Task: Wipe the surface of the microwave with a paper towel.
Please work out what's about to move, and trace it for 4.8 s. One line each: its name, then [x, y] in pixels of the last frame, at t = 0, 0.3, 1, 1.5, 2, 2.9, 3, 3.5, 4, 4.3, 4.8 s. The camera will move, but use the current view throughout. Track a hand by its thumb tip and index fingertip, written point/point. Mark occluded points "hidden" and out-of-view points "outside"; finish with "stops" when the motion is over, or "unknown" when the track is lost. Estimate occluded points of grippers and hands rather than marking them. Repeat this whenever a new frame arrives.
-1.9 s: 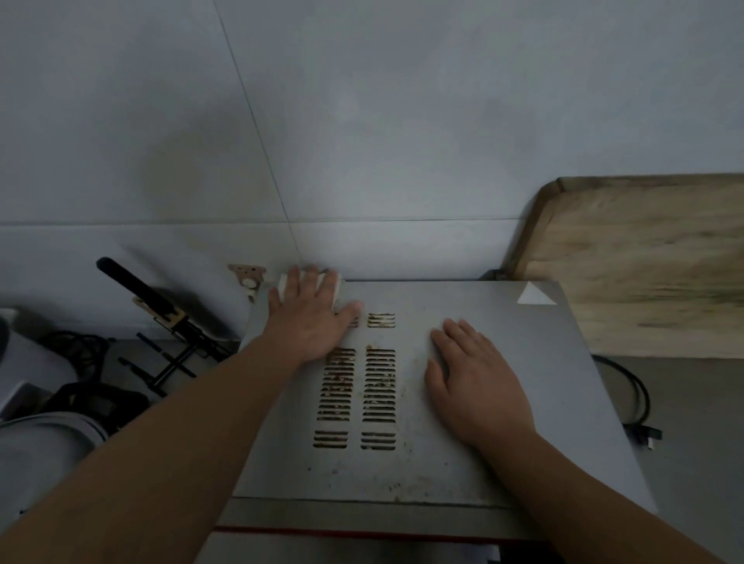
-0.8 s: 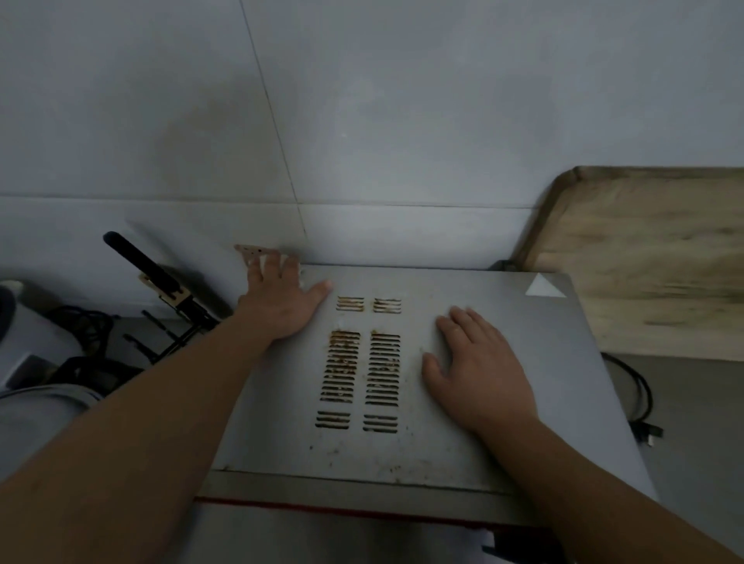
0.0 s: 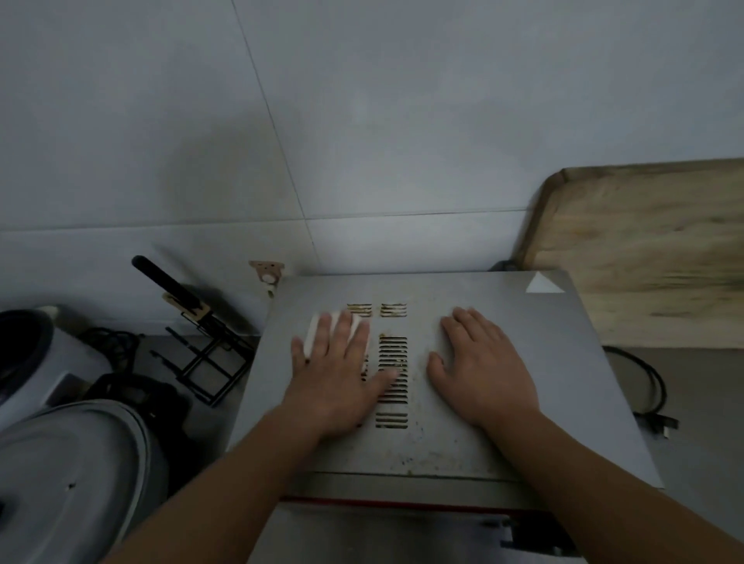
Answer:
white paper towel: [335, 331] [355, 286] [337, 393] [346, 283] [315, 427] [253, 390] [252, 375] [203, 484] [216, 413] [260, 339] [268, 330]
left hand: [394, 366]/[363, 316] [413, 312]/[380, 276] [404, 443]/[374, 371] [406, 308]/[370, 273] [373, 483]/[345, 399] [278, 419]/[266, 371] [267, 391]/[262, 354] [208, 558]/[237, 459] [216, 426]/[243, 392] [252, 333]/[289, 328] [254, 325]/[288, 319]
right hand: [431, 349]/[446, 314] [435, 350]/[446, 315] [434, 348]/[447, 314] [435, 347]/[447, 315] [435, 350]/[448, 316] [431, 348]/[443, 316] [425, 344]/[443, 326] [261, 337]/[283, 309] [266, 335]/[284, 307] stops

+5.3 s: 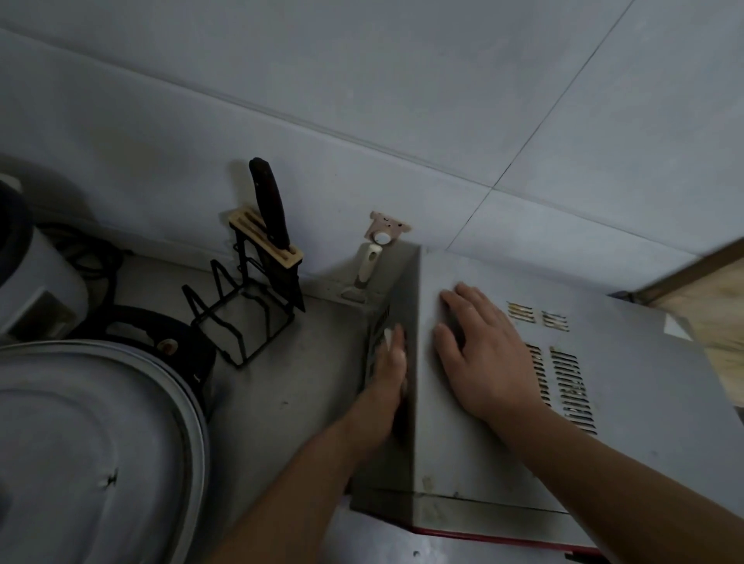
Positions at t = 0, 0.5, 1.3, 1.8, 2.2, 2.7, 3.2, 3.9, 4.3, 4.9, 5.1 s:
white paper towel: [389, 341] [415, 270] [383, 306] [380, 340] [370, 362] [359, 387] [359, 460] [364, 443] [367, 434] [373, 335] [375, 301]
left hand: [409, 325]/[402, 326] [415, 240]/[431, 260] [395, 300]/[412, 314] [395, 334]/[404, 332] unknown

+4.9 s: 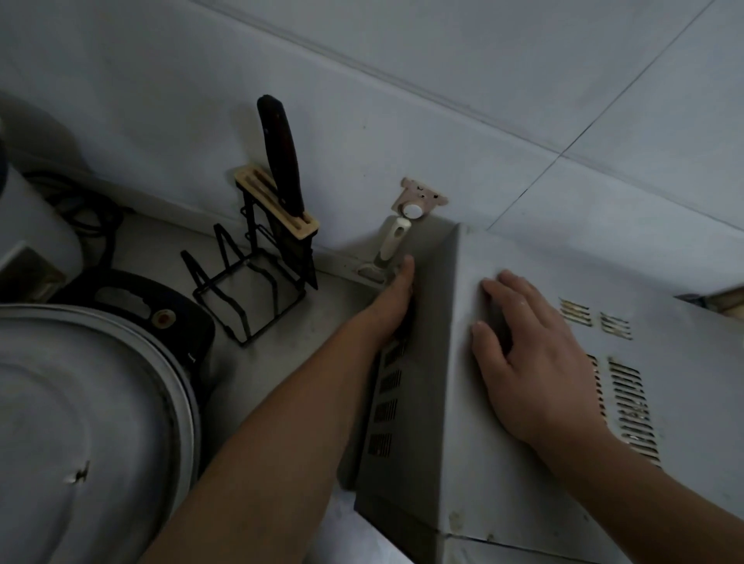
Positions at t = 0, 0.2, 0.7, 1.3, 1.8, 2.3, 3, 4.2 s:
white paper towel: [392, 322] [397, 284] [386, 387] [400, 291] [368, 409] [361, 449] [352, 502] outside
left hand: [416, 255]/[437, 280] [414, 272]/[432, 293] [394, 381]/[390, 373] [413, 288]/[419, 288] [376, 407]/[380, 407] [399, 267]/[426, 294] [309, 553]/[305, 507] outside
right hand: [477, 324]/[486, 278] [476, 324]/[487, 278] [476, 325]/[486, 279] [477, 322]/[486, 279] [476, 320]/[489, 278] [479, 322]/[488, 277] [479, 319]/[491, 278] outside

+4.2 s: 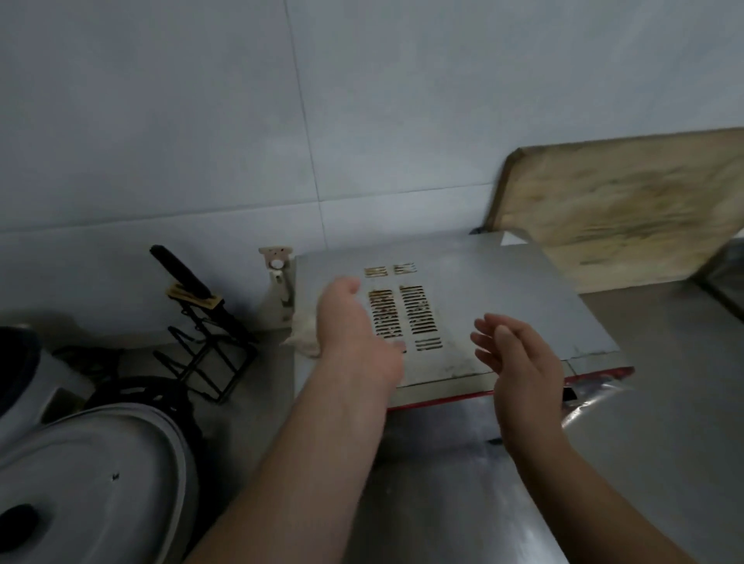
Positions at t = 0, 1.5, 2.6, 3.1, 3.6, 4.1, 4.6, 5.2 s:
white paper towel: [303, 333] [461, 341] [419, 393] [532, 400] [508, 439] [489, 444] [438, 420] [357, 427]
left hand: [364, 284]/[383, 287] [396, 352]/[390, 307] [388, 348]/[391, 308] [389, 347]/[393, 309] [391, 352]/[394, 306] stops
right hand: [504, 330]/[486, 319] [453, 361]/[459, 343] [387, 417]/[435, 396] [519, 390]/[542, 407] [519, 416]/[508, 404] [497, 424]/[488, 428] [400, 412]/[447, 418] [320, 431]/[364, 412]

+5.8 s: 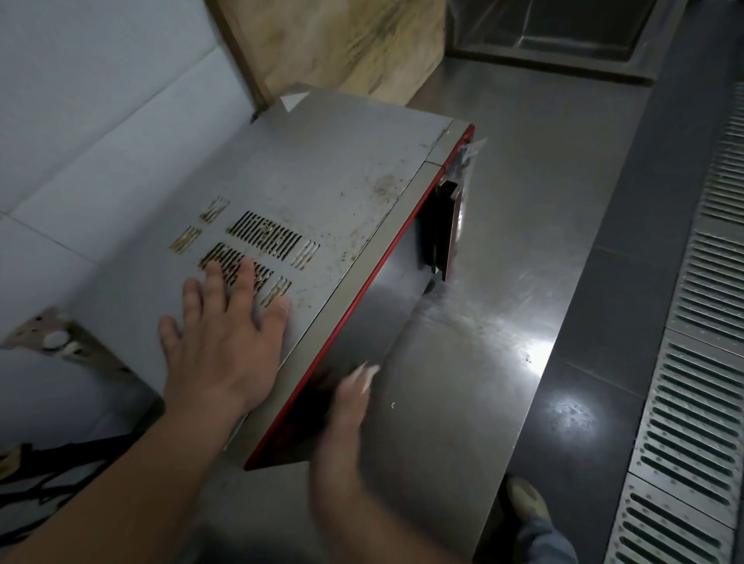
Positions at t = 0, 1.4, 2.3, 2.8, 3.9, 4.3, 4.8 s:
white paper towel: [365, 376] [374, 379] [400, 309] [428, 260] [455, 180] [467, 146] [467, 183]
left hand: [277, 293]/[240, 253] [277, 295]/[240, 256] [273, 295]/[238, 255] [317, 230]/[288, 221] [433, 137]/[416, 104] stops
right hand: [339, 362]/[358, 366] [360, 374]/[353, 376] [384, 279]/[370, 299] [409, 263]/[416, 247] [488, 149]/[434, 178] [500, 93]/[462, 116] [490, 100]/[437, 130]

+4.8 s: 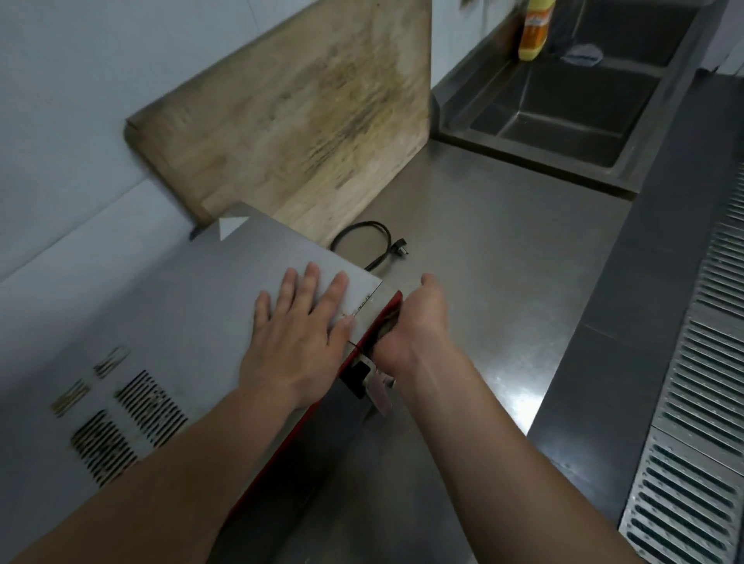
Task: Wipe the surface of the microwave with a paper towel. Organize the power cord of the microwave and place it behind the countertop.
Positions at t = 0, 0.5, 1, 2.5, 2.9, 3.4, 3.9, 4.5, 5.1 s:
white paper towel: [388, 356] [393, 376] hidden [323, 537] outside outside outside outside outside
left hand: [346, 312]/[338, 265] [344, 309]/[338, 263] [344, 307]/[339, 266] outside outside outside outside/[712, 516] [644, 389]/[623, 380] [658, 256]/[638, 253]
right hand: [419, 268]/[362, 291] [417, 286]/[374, 300] [383, 264]/[372, 265] [319, 536]/[327, 531] outside outside outside outside outside

